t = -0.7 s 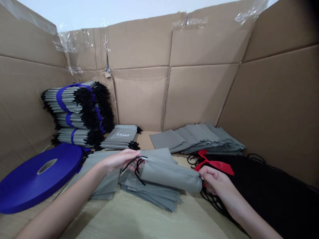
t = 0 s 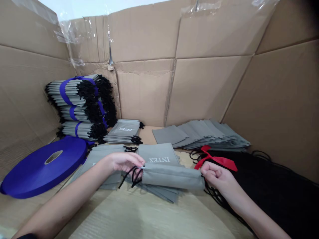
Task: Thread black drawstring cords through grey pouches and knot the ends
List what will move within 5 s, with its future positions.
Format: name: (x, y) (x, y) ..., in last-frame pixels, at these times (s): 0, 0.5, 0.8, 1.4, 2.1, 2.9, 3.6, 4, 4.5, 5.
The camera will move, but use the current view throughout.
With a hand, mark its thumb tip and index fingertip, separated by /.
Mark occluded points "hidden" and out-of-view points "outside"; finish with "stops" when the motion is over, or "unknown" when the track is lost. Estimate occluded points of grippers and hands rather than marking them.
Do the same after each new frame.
grey drawstring pouch: (172, 177) (173, 184) (171, 187) (178, 169) (178, 166) (176, 168) (176, 171) stops
black drawstring cord: (134, 175) (133, 188) (134, 184) (148, 162) (153, 149) (153, 151) (151, 154) (150, 155) (152, 152) (146, 151)
thin metal threading needle: (170, 169) (167, 178) (167, 181) (181, 158) (183, 152) (182, 155) (181, 157) (180, 158) (180, 158) (177, 157)
left hand: (143, 167)/(141, 168) (139, 182)/(140, 182) (134, 176)/(141, 185) (143, 164)/(152, 155) (146, 148)/(148, 159) (145, 143)/(148, 139) (149, 148)/(153, 143) (149, 148)/(153, 144) (148, 149)/(156, 147) (143, 143)/(145, 145)
right hand: (199, 169)/(204, 176) (199, 169)/(207, 178) (197, 172)/(203, 181) (208, 161)/(215, 174) (212, 159)/(218, 172) (208, 160)/(214, 173) (206, 161)/(213, 174) (204, 162)/(211, 174) (204, 161)/(209, 173) (203, 161)/(207, 172)

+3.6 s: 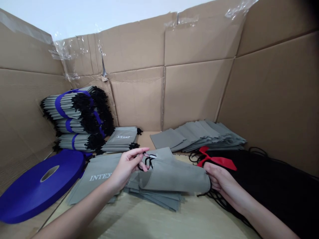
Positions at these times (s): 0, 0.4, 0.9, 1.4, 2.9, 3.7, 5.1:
grey drawstring pouch: (174, 176) (174, 176) (174, 176) (172, 175) (169, 182) (169, 185) (135, 166)
black drawstring cord: (148, 161) (147, 162) (148, 159) (142, 159) (143, 187) (141, 199) (162, 166)
left hand: (145, 155)/(149, 149) (145, 155)/(149, 151) (144, 157)/(152, 154) (138, 150)/(141, 152) (153, 174)/(149, 179) (153, 183)/(149, 186) (116, 160)/(112, 168)
right hand: (203, 163)/(211, 175) (201, 164)/(210, 176) (201, 163)/(208, 175) (200, 163)/(206, 175) (201, 170)/(205, 181) (208, 170)/(212, 180) (233, 162)/(243, 175)

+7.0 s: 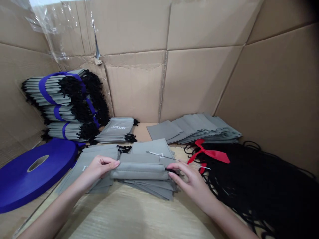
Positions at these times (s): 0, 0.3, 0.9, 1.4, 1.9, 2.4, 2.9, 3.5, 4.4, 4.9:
grey drawstring pouch: (140, 169) (140, 169) (135, 166) (135, 166) (134, 165) (136, 168) (130, 164) (130, 175) (141, 183) (134, 177)
black drawstring cord: (171, 171) (176, 169) (167, 169) (169, 170) (167, 169) (165, 175) (162, 169) (167, 182) (171, 195) (162, 184)
left hand: (120, 161)/(106, 169) (120, 163)/(109, 173) (117, 160)/(109, 169) (116, 162)/(113, 170) (114, 163)/(115, 166) (114, 169)/(117, 167) (112, 161)/(108, 169) (166, 184)/(162, 183) (174, 209)/(178, 206) (166, 191)/(164, 205)
right hand: (171, 173)/(167, 169) (180, 168)/(179, 170) (178, 172)/(174, 157) (178, 171)/(180, 177) (178, 169)/(177, 175) (171, 175)/(169, 175) (185, 174)/(169, 170) (180, 184)/(169, 179) (178, 185)/(174, 190) unknown

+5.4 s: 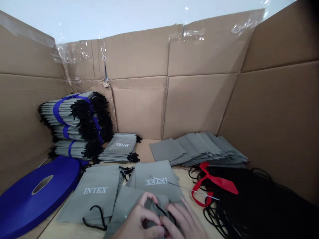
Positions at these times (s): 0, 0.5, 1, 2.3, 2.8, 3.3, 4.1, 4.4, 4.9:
grey drawstring pouch: (132, 209) (134, 220) outside (138, 234) outside outside outside outside outside
black drawstring cord: (164, 214) outside (170, 238) (162, 223) (166, 227) (166, 226) (166, 238) outside (159, 228)
left hand: (166, 232)/(167, 237) outside outside (165, 228)/(160, 238) (167, 232)/outside (170, 232)/(166, 237) outside/(164, 226) outside/(162, 229) outside/(153, 215)

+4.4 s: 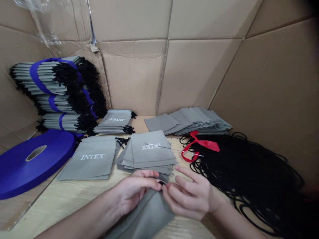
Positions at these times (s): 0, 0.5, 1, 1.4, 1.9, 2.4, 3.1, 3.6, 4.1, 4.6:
grey drawstring pouch: (145, 216) (144, 206) (144, 206) (143, 204) (144, 204) (148, 203) (149, 200) (151, 202) (148, 204) (147, 203)
black drawstring cord: (161, 183) (156, 173) (156, 171) (154, 171) (156, 172) (160, 173) (164, 181) (165, 186) (168, 181) (166, 177)
left hand: (163, 187)/(159, 173) (162, 178)/(152, 164) (163, 176)/(152, 166) (155, 175)/(153, 166) (156, 174)/(156, 165) (157, 175)/(160, 174) (160, 184)/(163, 184) (163, 189)/(166, 190) (166, 186)/(168, 184) (167, 180)/(166, 182)
right hand: (170, 191)/(159, 199) (159, 170)/(161, 170) (160, 171)/(159, 170) (158, 171)/(157, 172) (159, 173)/(160, 174) (164, 169)/(163, 176) (166, 174)/(168, 182) (167, 183)/(168, 189) (170, 177)/(171, 184) (168, 176)/(170, 182)

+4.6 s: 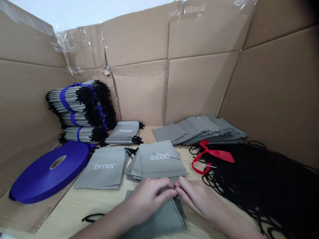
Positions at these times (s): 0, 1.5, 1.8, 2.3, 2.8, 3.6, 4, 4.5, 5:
grey drawstring pouch: (156, 216) (155, 209) (151, 207) (150, 206) (152, 208) (150, 215) (152, 212) (150, 207) (150, 210)
black drawstring cord: (174, 189) (173, 187) (168, 184) (168, 187) (171, 187) (169, 201) (171, 197) (170, 190) (167, 194)
left hand: (175, 191)/(175, 195) (175, 192)/(170, 195) (169, 188)/(168, 188) (172, 191)/(166, 198) (172, 191)/(170, 199) (180, 206)/(176, 210) (177, 199)/(178, 206) (171, 192)/(165, 197) (174, 197)/(172, 204)
right hand: (176, 188)/(179, 195) (175, 176)/(184, 201) (175, 184)/(176, 200) (172, 184)/(175, 198) (174, 182)/(178, 197) (171, 188)/(184, 216) (177, 186)/(189, 209) (176, 181)/(180, 205) (174, 187)/(187, 210)

